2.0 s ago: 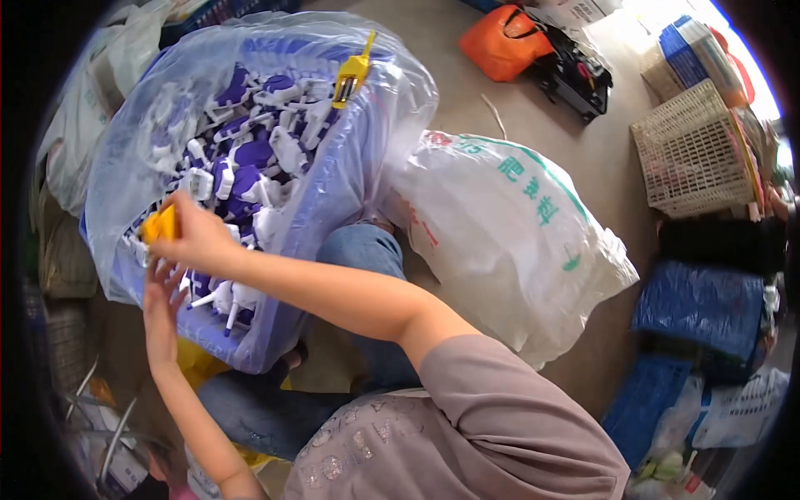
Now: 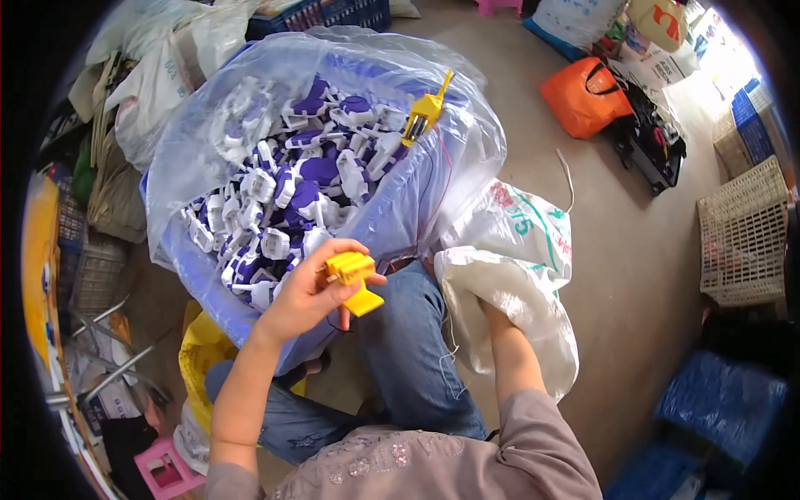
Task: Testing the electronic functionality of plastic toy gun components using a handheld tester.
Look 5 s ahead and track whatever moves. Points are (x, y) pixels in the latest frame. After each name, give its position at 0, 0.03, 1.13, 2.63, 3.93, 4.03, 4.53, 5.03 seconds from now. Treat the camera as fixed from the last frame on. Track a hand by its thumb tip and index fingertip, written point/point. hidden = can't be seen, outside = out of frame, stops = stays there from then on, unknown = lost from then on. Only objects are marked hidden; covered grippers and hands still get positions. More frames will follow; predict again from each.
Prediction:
yellow handheld battery tester: (354, 280) (344, 273) (222, 255) (214, 270) (232, 301) (236, 303) (239, 292) (224, 302)
purple and white plastic toy: hidden hidden (585, 475) (183, 266) (222, 284) (225, 286) (239, 285) (220, 270)
white woven sack with green print: (506, 275) (505, 273) (284, 337) stops
left hand: (360, 287)/(367, 254) (347, 276)/(354, 244) (199, 261)/(219, 245) (150, 302)/(173, 241) (203, 260)/(227, 256) (205, 261)/(229, 258) (217, 269)/(238, 260) (179, 267)/(202, 258)
right hand: (437, 304)/(461, 310) (441, 307)/(465, 312) outside/(598, 448) (215, 272)/(215, 259) (224, 282)/(231, 281) (227, 284)/(234, 282) (228, 273)/(240, 274) (221, 254)/(225, 254)

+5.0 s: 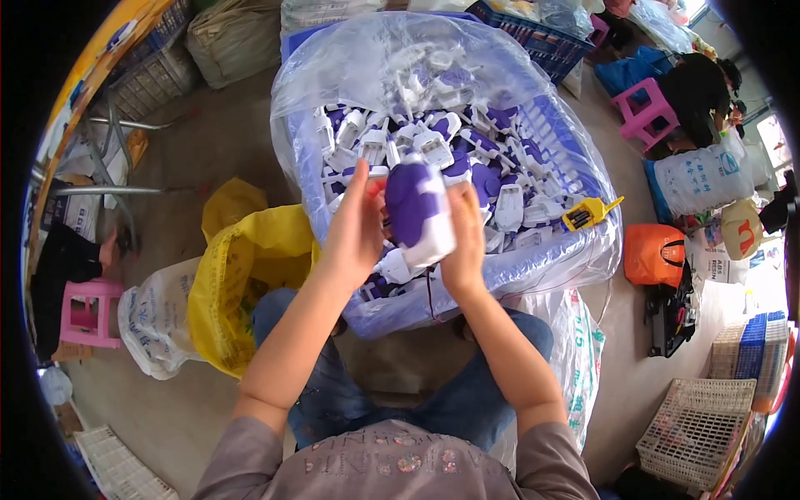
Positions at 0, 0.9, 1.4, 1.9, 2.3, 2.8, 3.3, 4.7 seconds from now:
yellow handheld battery tester: (398, 244) (377, 248) (386, 250) (391, 258) (391, 254) (386, 261) (372, 239) hidden
purple and white plastic toy: (419, 212) (407, 219) (420, 227) (424, 230) (422, 229) (420, 236) (413, 225) (389, 191)
left hand: (368, 167)/(401, 181) (368, 232)/(400, 180) (398, 236)/(415, 190) (394, 246)/(413, 190) (405, 245)/(415, 197) (395, 244)/(418, 201) (378, 203)/(421, 195) (312, 186)/(393, 144)
right hand: (440, 202)/(437, 203) (470, 220)/(488, 189) (435, 290)/(448, 219) (530, 298)/(563, 238) (448, 291)/(471, 237) (434, 295)/(459, 235) (497, 299)/(535, 249) (432, 244)/(392, 220)

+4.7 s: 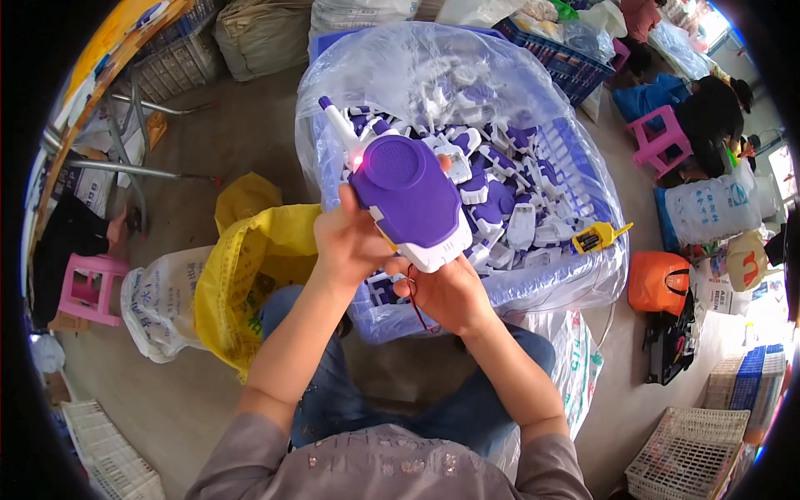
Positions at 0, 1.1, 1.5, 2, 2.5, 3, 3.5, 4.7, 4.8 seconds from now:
yellow handheld battery tester: hidden (490, 199) (512, 201) (481, 241) (487, 227) (432, 254) (428, 258) (439, 255) (426, 261)
purple and white plastic toy: hidden (426, 282) (423, 272) (472, 253) (431, 191) (434, 231) (427, 233) (476, 224) (467, 232)
left hand: (337, 188)/(417, 155) (287, 235)/(274, 210) (400, 292)/(397, 263) (426, 258)/(435, 205) (391, 151)/(417, 159) (426, 189)/(444, 207) (418, 189)/(437, 208) (374, 204)/(444, 212) (402, 201)/(459, 187)
right hand: (447, 254)/(409, 228) (511, 206)/(499, 200) (543, 200)/(512, 185) (502, 207)/(470, 200) (517, 204)/(489, 198) (440, 235)/(449, 234) (434, 236)/(442, 238) (469, 227)/(429, 221) (462, 234)/(420, 235)

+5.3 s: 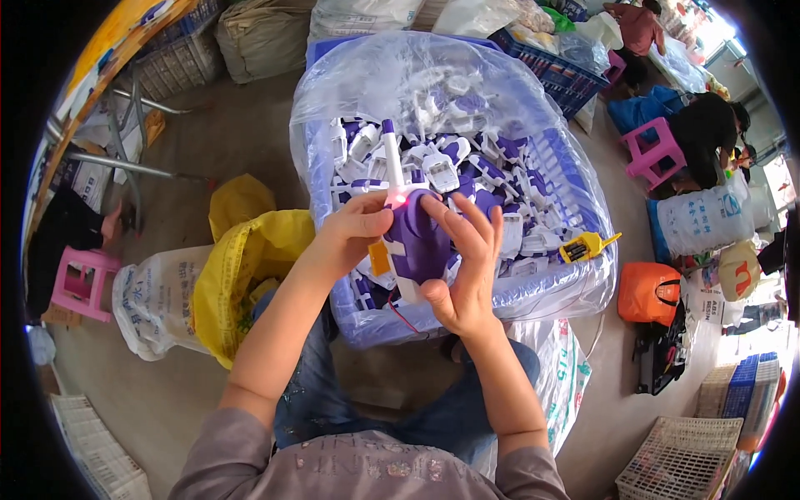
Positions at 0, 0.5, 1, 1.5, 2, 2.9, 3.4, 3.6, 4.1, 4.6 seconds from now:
yellow handheld battery tester: (379, 256) (378, 247) (386, 261) (386, 242) (381, 286) (436, 254) (440, 224) (410, 264) (399, 281) (393, 278)
purple and white plastic toy: (416, 240) (410, 221) (405, 215) (390, 195) (257, 236) hidden hidden hidden hidden hidden
purple and white plastic toy: (383, 270) (383, 270) (383, 270) (383, 270) (370, 257) (394, 215) (368, 231) (384, 248) (389, 264) (387, 265)
left hand: (389, 211)/(422, 199) (363, 192)/(415, 175) (334, 199)/(412, 164) (313, 188)/(364, 167) (262, 245)/(267, 219) (356, 164)/(379, 161) (340, 169)/(391, 201) (364, 179)/(408, 217) (401, 208)/(417, 233) (389, 214)/(405, 235)
right hand: (418, 283)/(451, 218) (466, 259)/(489, 209) (430, 252)/(412, 208) (414, 225)/(395, 198) (385, 265)/(388, 267) (450, 233)/(420, 209) (466, 205)/(451, 190) (430, 231)/(419, 228) (417, 253)/(416, 256) (403, 253)/(409, 256)

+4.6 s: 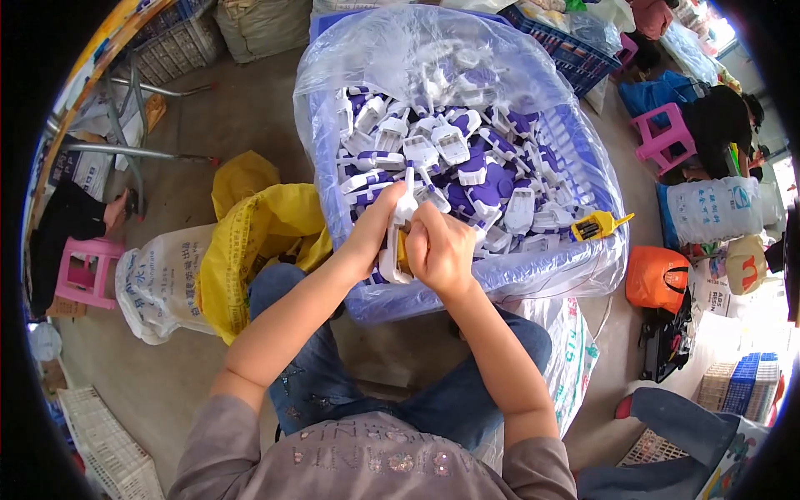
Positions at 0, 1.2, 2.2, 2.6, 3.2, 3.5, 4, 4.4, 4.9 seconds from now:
yellow handheld battery tester: (404, 250) (393, 236) hidden hidden (421, 216) (411, 219) (407, 226) (455, 209) (469, 206)
purple and white plastic toy: (398, 235) (423, 203) (388, 185) (403, 197) (262, 240) hidden hidden hidden hidden
purple and white plastic toy: hidden hidden hidden hidden (422, 198) (422, 198) (417, 192) (374, 172) (405, 194)
left hand: (400, 183)/(416, 206) (369, 183)/(419, 158) (296, 167)/(394, 127) (311, 187)/(404, 142) (268, 242)/(259, 218) (288, 204)/(282, 178) (406, 162)/(419, 193) (352, 129)/(399, 140) (406, 173)/(416, 165)
right hand: (415, 224)/(421, 227) (453, 200)/(449, 178) (438, 203)/(419, 190) (406, 220)/(386, 180) (407, 229)/(431, 210) (402, 238)/(424, 221) (418, 245)/(427, 219) (445, 241)/(446, 192) (490, 200)/(464, 183)

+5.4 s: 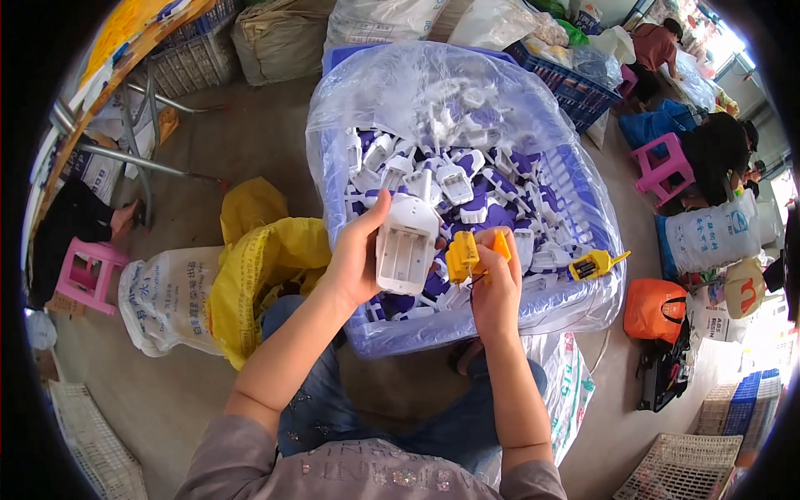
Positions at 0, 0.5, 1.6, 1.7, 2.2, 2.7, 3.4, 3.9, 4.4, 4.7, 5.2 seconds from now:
yellow handheld battery tester: (474, 254) (416, 283) (486, 236) (474, 241) (399, 269) (394, 274) (408, 288) (415, 237) (447, 222) (465, 206) (498, 227)
purple and white plastic toy: (406, 242) (408, 257) (442, 221) (470, 219) (427, 241) (427, 252) (428, 234) (291, 219) hidden hidden hidden
purple and white plastic toy: hidden hidden hidden hidden hidden hidden hidden (372, 241) (372, 241) (393, 230) (427, 212)
left hand: (387, 195)/(426, 209) (412, 214)/(431, 230) (385, 187)/(417, 191) (394, 194)/(423, 189) (388, 227)/(421, 202) (412, 243)/(428, 215) (352, 204)/(436, 184) (259, 234)/(271, 183) (305, 255)/(302, 242) (391, 254)/(389, 222) (406, 184)/(405, 192)
right hand: (487, 248)/(485, 244) (423, 270)/(435, 268) (468, 224)/(462, 217) (483, 223)/(467, 218) (473, 241)/(477, 225) (437, 298)/(456, 250) (451, 268)/(424, 230) (419, 252)/(427, 237) (448, 238)/(460, 218) (473, 222)/(480, 203) (516, 224)/(508, 205)

